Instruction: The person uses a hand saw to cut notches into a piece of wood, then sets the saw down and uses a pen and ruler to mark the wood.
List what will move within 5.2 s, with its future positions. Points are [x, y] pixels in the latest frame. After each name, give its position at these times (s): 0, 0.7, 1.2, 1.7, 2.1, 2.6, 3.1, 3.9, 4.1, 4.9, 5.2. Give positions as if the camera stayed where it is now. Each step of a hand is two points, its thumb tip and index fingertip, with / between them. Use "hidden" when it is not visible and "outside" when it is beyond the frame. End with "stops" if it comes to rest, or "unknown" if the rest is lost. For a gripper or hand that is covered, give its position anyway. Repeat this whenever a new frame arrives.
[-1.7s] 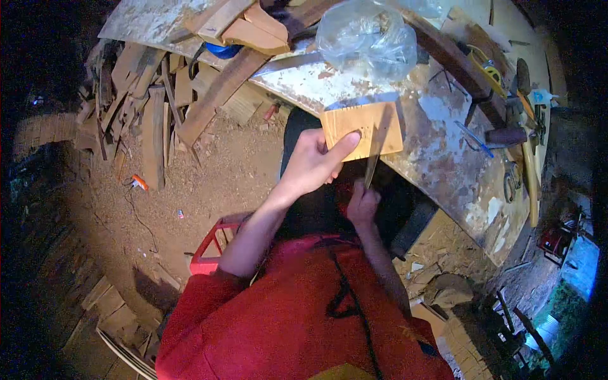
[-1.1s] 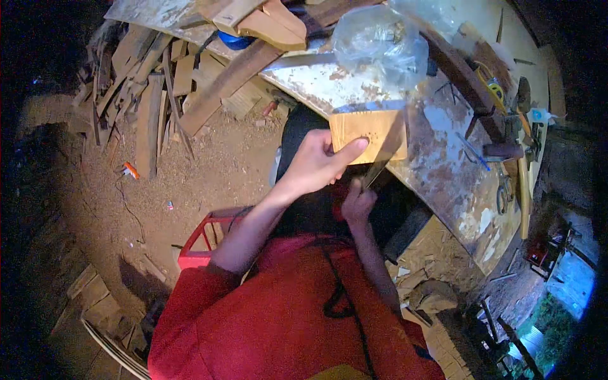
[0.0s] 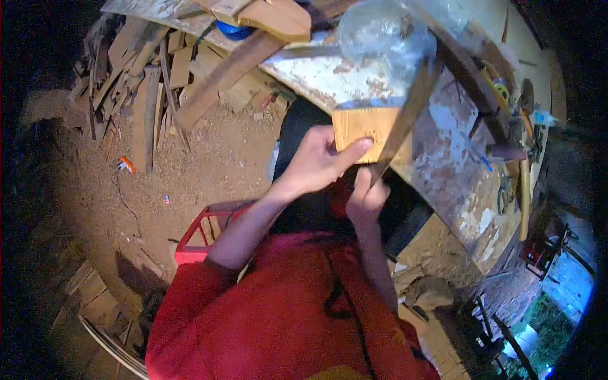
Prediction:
light wooden block: [371, 135] [373, 138] [375, 141] [379, 143] [375, 143] [378, 142] [380, 149] [370, 134] [371, 132] stops
hand saw: [401, 128] [394, 144] [417, 144] [392, 164] [402, 154] [392, 163] [403, 157] [390, 148] [390, 154] [398, 154] [396, 156]
left hand: [369, 144]/[362, 154] [366, 151]/[366, 144] [370, 167]/[366, 147] [375, 172]/[370, 145] [371, 171]/[364, 146] [375, 171]/[368, 143] [372, 175]/[367, 152] [366, 152]/[367, 147] [369, 144]/[369, 143] [368, 143]/[370, 140] [370, 145]/[370, 138]

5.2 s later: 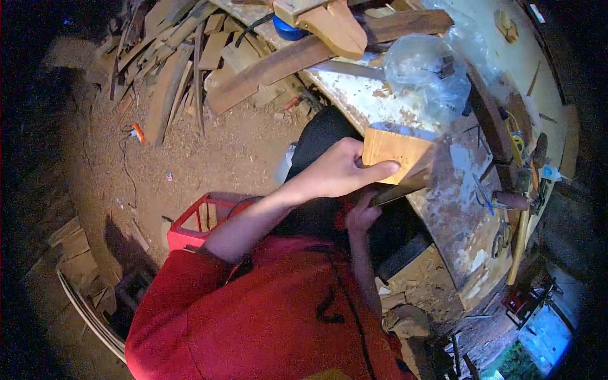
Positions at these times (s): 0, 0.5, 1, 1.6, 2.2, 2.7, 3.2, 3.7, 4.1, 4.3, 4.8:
light wooden block: [396, 156] [396, 156] [394, 156] [400, 163] [401, 165] [392, 149] [390, 145] [393, 157] stops
hand saw: [409, 184] [416, 177] [426, 172] [431, 179] [429, 179] [397, 166] [393, 169] [386, 166] [393, 164] [386, 157] [394, 162]
left hand: [394, 171]/[394, 165] [393, 173]/[393, 165] [391, 175]/[391, 166] [392, 192]/[389, 168] [387, 189]/[388, 167] [384, 165]/[383, 156] [388, 158]/[388, 149] [387, 170]/[387, 166] [386, 168]/[383, 169] [386, 165]/[379, 174] [387, 158]/[373, 183]
right hand: [372, 190]/[369, 186] [375, 188]/[368, 193] [371, 189]/[368, 187] [375, 189]/[374, 183] [374, 190]/[371, 187] [366, 194]/[361, 202] [365, 198]/[361, 205] [373, 204]/[367, 200] [372, 205]/[366, 203] stops

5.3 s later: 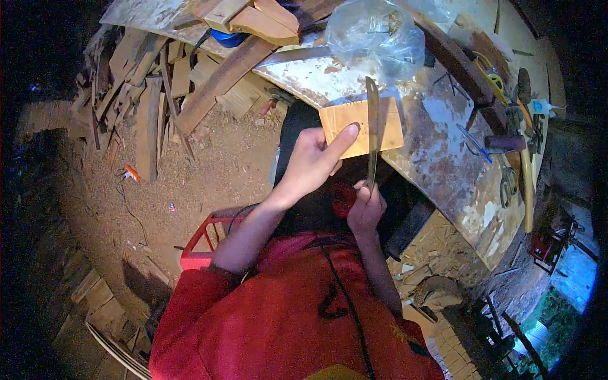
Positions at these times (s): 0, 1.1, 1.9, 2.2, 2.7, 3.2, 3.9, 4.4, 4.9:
hand saw: [373, 138] [379, 138] [388, 133] [388, 136] [385, 132] [382, 141] [372, 131] [377, 120] [383, 121]
right hand: [364, 186]/[359, 185] [364, 184]/[359, 185] [353, 182]/[349, 187] [356, 183]/[346, 202] [358, 188]/[352, 208] [360, 195]/[352, 209] [362, 187]/[354, 194] [353, 178]/[350, 179] [355, 183]/[349, 207]

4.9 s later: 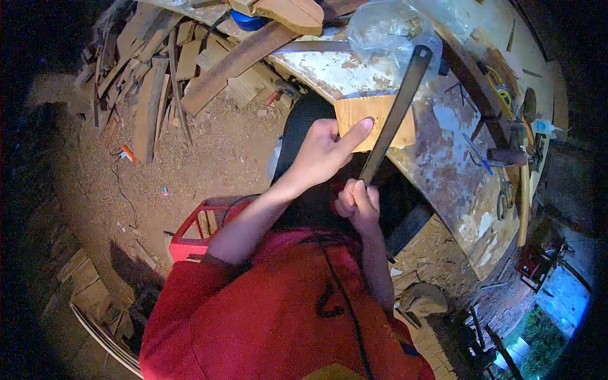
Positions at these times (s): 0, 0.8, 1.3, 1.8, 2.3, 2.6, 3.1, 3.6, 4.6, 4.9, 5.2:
light wooden block: [375, 123] [375, 120] [382, 120] [384, 122] [403, 135] [401, 135] [415, 144] [412, 140] stops
hand saw: [393, 122] [408, 132] [425, 137] [442, 168] [438, 145] stops
left hand: [367, 123]/[366, 143] [379, 147]/[379, 137] [383, 148]/[375, 141] [391, 150]/[380, 136] [387, 160]/[362, 101] [387, 157]/[372, 98] [406, 161]/[392, 116] [402, 165]/[382, 110] [396, 168]/[376, 108] [396, 166]/[377, 109] [397, 165]/[382, 114]
right hand: [360, 180]/[351, 203] [373, 182]/[362, 196] [393, 195]/[378, 204] [443, 209]/[449, 201] [466, 217]/[495, 208] [465, 216]/[491, 210] [466, 210]/[488, 206] [470, 211]/[491, 209] [474, 213]/[489, 207] [510, 218]/[521, 211] [518, 224]/[528, 217]

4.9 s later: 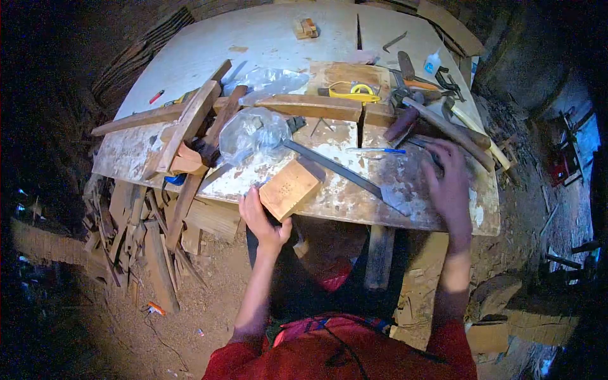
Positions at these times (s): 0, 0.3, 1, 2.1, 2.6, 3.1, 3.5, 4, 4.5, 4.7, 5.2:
blue ballpoint pen: [378, 150] [378, 150] [374, 153] [374, 114] [351, 146] [327, 149] [337, 152] stops
left hand: [292, 215]/[252, 190] [290, 214]/[255, 191] [292, 213]/[253, 190] [292, 212]/[254, 191] [299, 203]/[267, 177] [300, 199]/[267, 178] stops
right hand: [428, 164]/[433, 147] [446, 158]/[448, 143] [391, 162]/[396, 154] [366, 91]/[370, 121] [342, 107]/[312, 122] [305, 155]/[303, 164] [303, 153]/[307, 167] [300, 167]/[314, 177] stops

